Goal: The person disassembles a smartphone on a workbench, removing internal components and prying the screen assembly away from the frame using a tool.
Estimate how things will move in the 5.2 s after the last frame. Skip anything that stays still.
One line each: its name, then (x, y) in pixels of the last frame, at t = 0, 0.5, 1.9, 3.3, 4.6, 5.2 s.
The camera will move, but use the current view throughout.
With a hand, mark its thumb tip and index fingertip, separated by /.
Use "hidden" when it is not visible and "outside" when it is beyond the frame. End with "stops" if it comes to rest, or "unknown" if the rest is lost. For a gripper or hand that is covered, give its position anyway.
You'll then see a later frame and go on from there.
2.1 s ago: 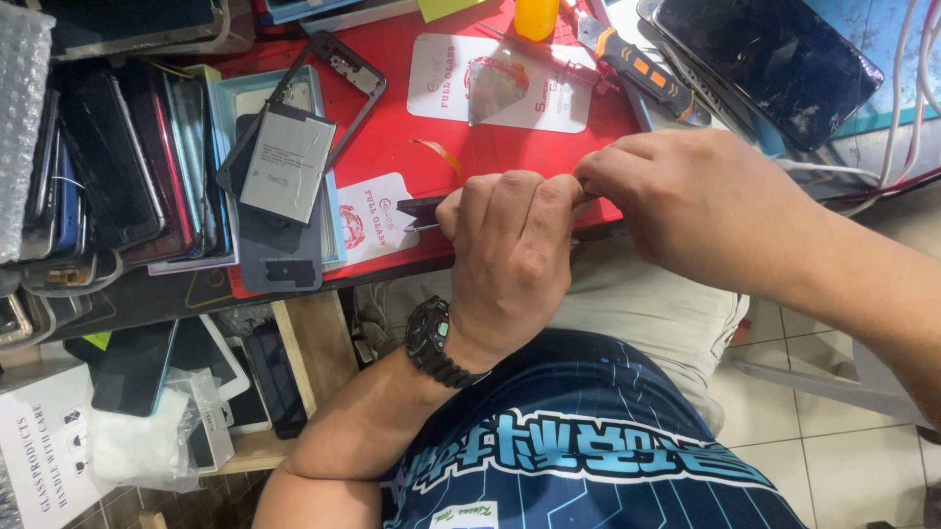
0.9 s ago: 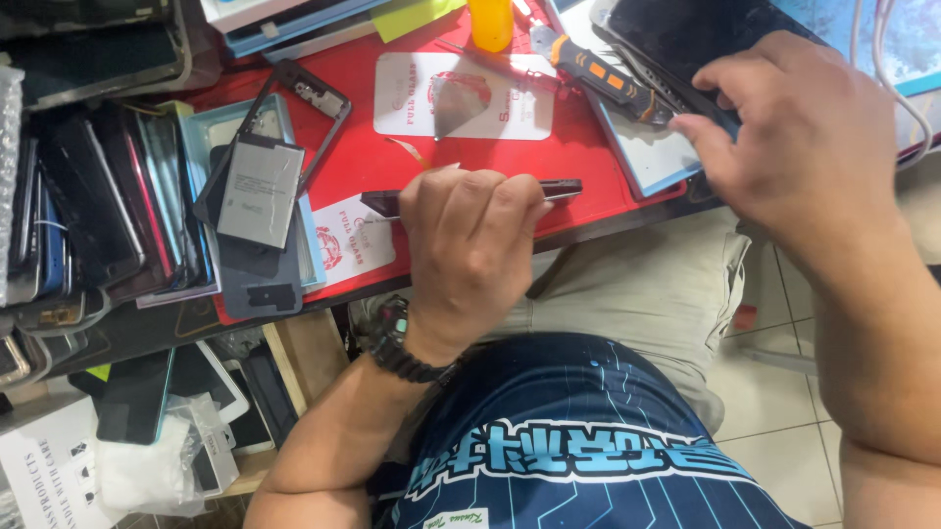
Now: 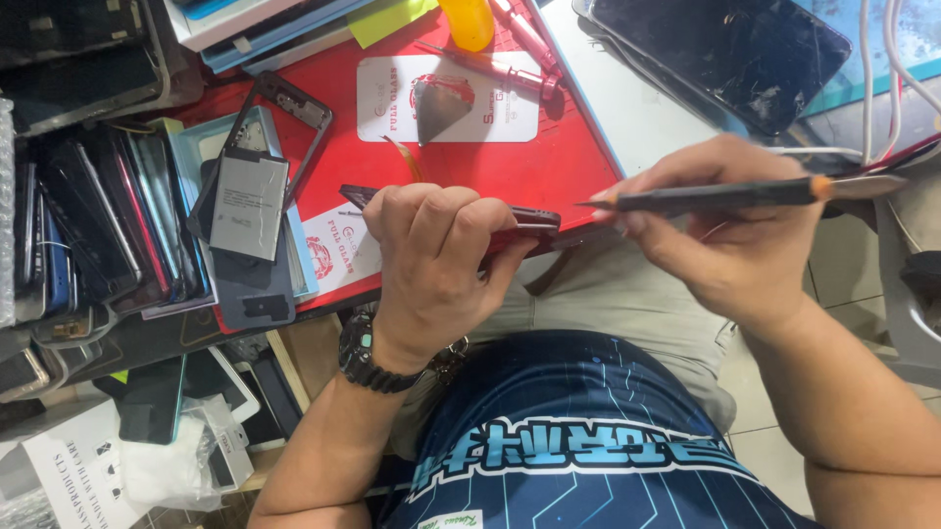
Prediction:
black smartphone frame: (453, 207) (451, 219) (450, 216) (450, 218) (476, 153) (452, 142)
phone screen panel with orange flex cable: (453, 216) (451, 231) (447, 234) (447, 235) (472, 161) (435, 167)
black and orange pry tool: (735, 194) (689, 240) (655, 278) (647, 289) (654, 111) hidden
left hand: (526, 239)/(506, 215) (509, 219)/(504, 225) (529, 244)/(505, 241) (525, 244)/(507, 243) (479, 188)/(455, 156) (477, 202)/(389, 104)
right hand: (627, 204)/(637, 181) (611, 241)/(611, 215) (589, 249)/(601, 221) (576, 262)/(591, 229) (698, 106)/(705, 63) (500, 242)/(450, 106)

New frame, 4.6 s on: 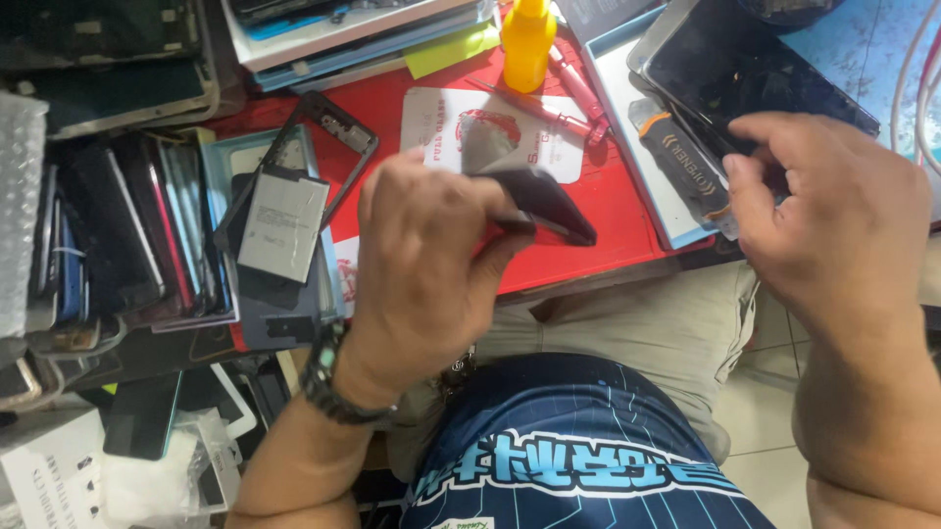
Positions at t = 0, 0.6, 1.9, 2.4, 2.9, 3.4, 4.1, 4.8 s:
black smartphone frame: (526, 198) (517, 193) (494, 189) (485, 188) (477, 204) (485, 200) (486, 202) (475, 202)
phone screen panel with orange flex cable: (522, 206) (497, 216) (480, 247) (466, 253) hidden hidden hidden hidden
left hand: (524, 230)/(509, 202) (533, 249)/(479, 165) (528, 265)/(487, 255) (516, 274)/(478, 257) (511, 284)/(473, 269) (517, 270)/(484, 272) (498, 272)/(468, 273) (478, 266)/(450, 259)
right hand: (727, 160)/(738, 123) (546, 286)/(514, 158) (490, 274)/(491, 151) (469, 265)/(475, 163) (486, 282)/(464, 179) (477, 284)/(479, 195) (469, 282)/(475, 180) (451, 266)/(473, 168)

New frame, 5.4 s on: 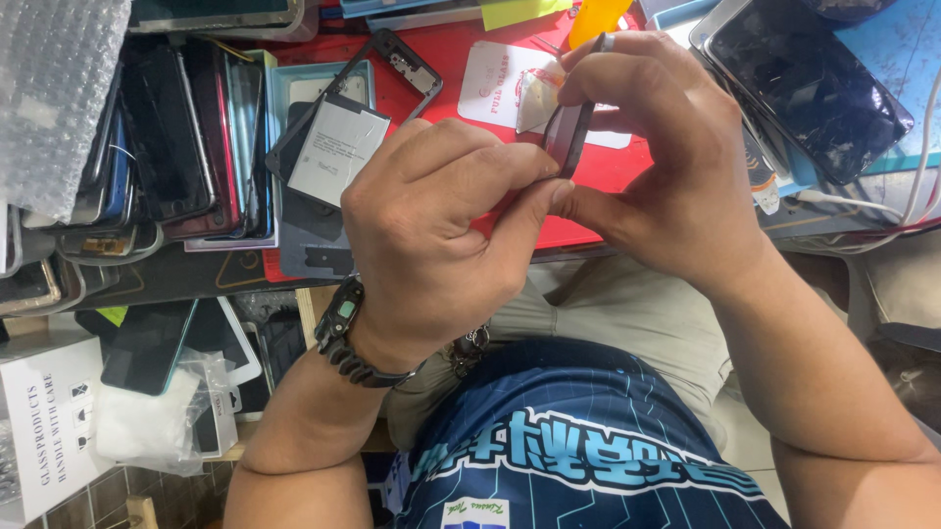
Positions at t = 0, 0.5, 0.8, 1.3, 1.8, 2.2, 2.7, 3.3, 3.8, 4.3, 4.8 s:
black smartphone frame: (575, 121) (573, 123) (581, 139) (599, 229) (601, 229) (603, 221) (613, 212) (612, 208) (602, 206) (568, 191) (571, 192)
phone screen panel with orange flex cable: hidden hidden (507, 186) (521, 261) (521, 261) (511, 256) (481, 241) (407, 258) (239, 239) (287, 166) (304, 159)
left hand: (559, 180)/(545, 159) (540, 171)/(529, 168) (546, 205)/(541, 189) (577, 335)/(601, 321) (581, 325)/(606, 311) (558, 328)/(580, 320) (502, 330)/(518, 305) (407, 366)/(423, 347) (218, 358)/(187, 344) (302, 255)/(314, 240) (313, 216)/(327, 199)
right hand: (522, 188)/(571, 90) (529, 183)/(582, 90) (542, 176)/(624, 101) (576, 307)/(666, 268) (589, 299)/(619, 265) (594, 290)/(631, 255) (607, 288)/(638, 244) (625, 278)/(651, 242) (611, 274)/(642, 216) (582, 255)/(605, 198) (585, 257)/(608, 201)

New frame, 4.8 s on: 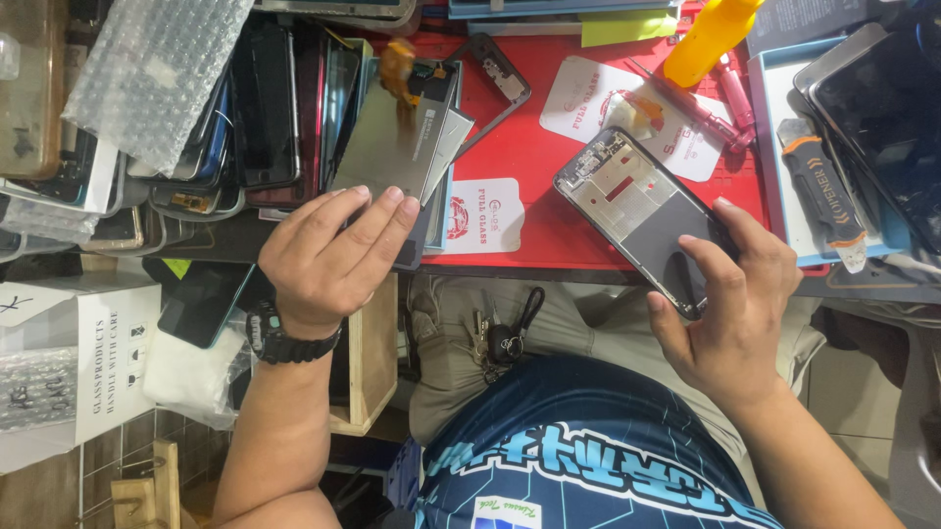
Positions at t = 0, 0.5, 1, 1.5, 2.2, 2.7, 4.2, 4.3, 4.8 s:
black smartphone frame: (648, 222) (649, 222) (642, 239) (633, 260) (626, 259) stops
phone screen panel with orange flex cable: (393, 153) (398, 140) (408, 138) stops
left hand: (393, 210)/(411, 196) (412, 237)/(409, 210) (575, 265)/(580, 241) (564, 276)/(578, 264) (540, 331)/(541, 315) (548, 270)/(549, 258) (555, 279)/(562, 263) stops
right hand: (650, 289)/(689, 237) (651, 290)/(691, 242) (652, 310)/(689, 260) (648, 319)/(719, 256) (643, 318)/(709, 255) (640, 319)/(702, 260) (635, 318)/(695, 262) (635, 317)/(694, 261) (636, 321)/(776, 266)

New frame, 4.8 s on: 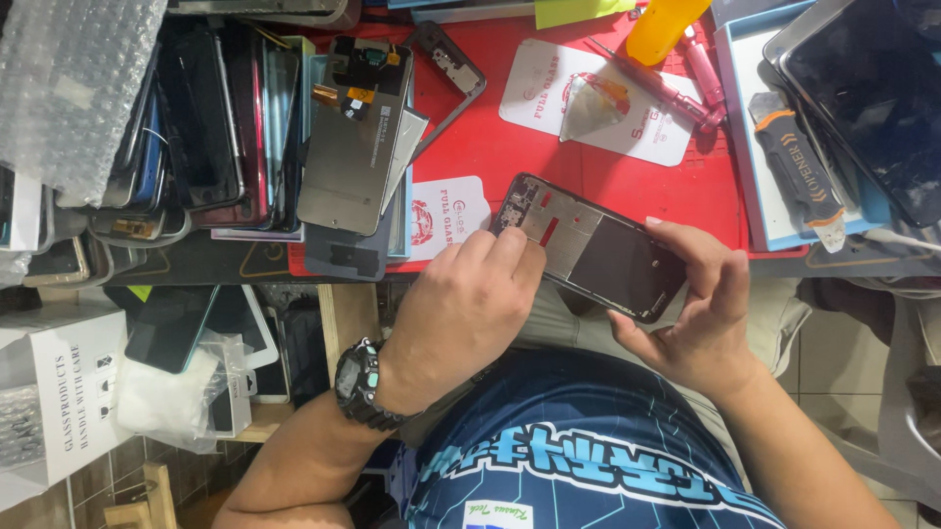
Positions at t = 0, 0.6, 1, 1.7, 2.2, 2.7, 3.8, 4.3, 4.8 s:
left hand: (515, 277)/(520, 261) (519, 300)/(519, 290) (510, 273)/(509, 250) (503, 273)/(510, 250) (531, 287)/(540, 266) (536, 294)/(550, 264) (540, 323)/(533, 320) (490, 257)/(485, 232) (495, 262)/(508, 243)
right hand: (611, 310)/(744, 253) (608, 304)/(762, 227) (608, 311)/(754, 262) (607, 295)/(715, 265) (611, 299)/(757, 267) (605, 316)/(745, 246) (595, 313)/(723, 282) (598, 313)/(724, 263) (596, 311)/(712, 261)

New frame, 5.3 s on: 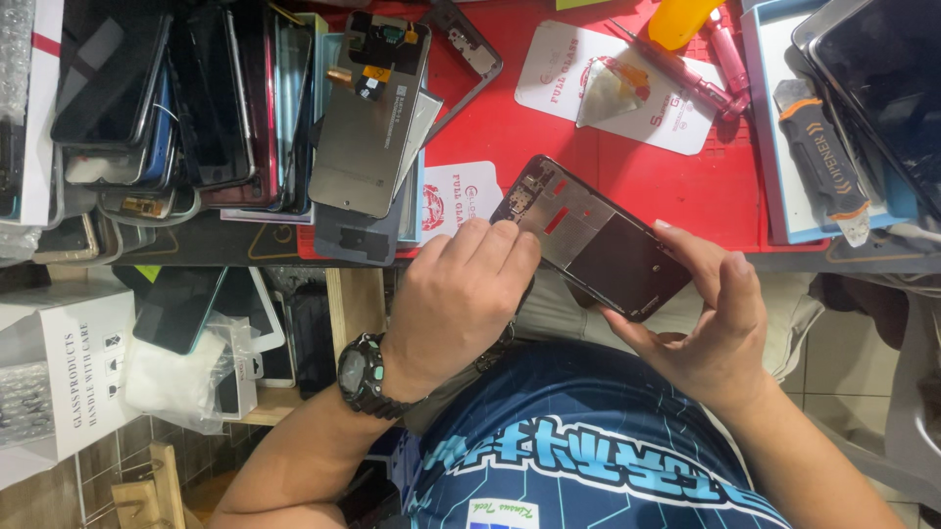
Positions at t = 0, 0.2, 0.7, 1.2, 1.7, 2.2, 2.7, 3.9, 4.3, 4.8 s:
black smartphone frame: (593, 238) (593, 239) (602, 243) (647, 279) (660, 294) (662, 290) (657, 286) (624, 176) stops
left hand: (515, 264)/(521, 242) (512, 269)/(524, 241) (505, 248)/(520, 231) (524, 274)/(521, 275) (596, 209)/(588, 198) (595, 206)/(581, 202) (593, 200)/(580, 197) (461, 182)/(337, 99) (409, 195)/(264, 92) (387, 204)/(257, 121)
right hand: (608, 307)/(741, 255) (607, 309)/(741, 254) (617, 315)/(779, 234) (657, 351)/(851, 268) (674, 365)/(836, 270) (666, 363)/(840, 267) (662, 358)/(838, 264) (611, 268)/(764, 201) (610, 283)/(730, 208) (625, 294)/(750, 234)

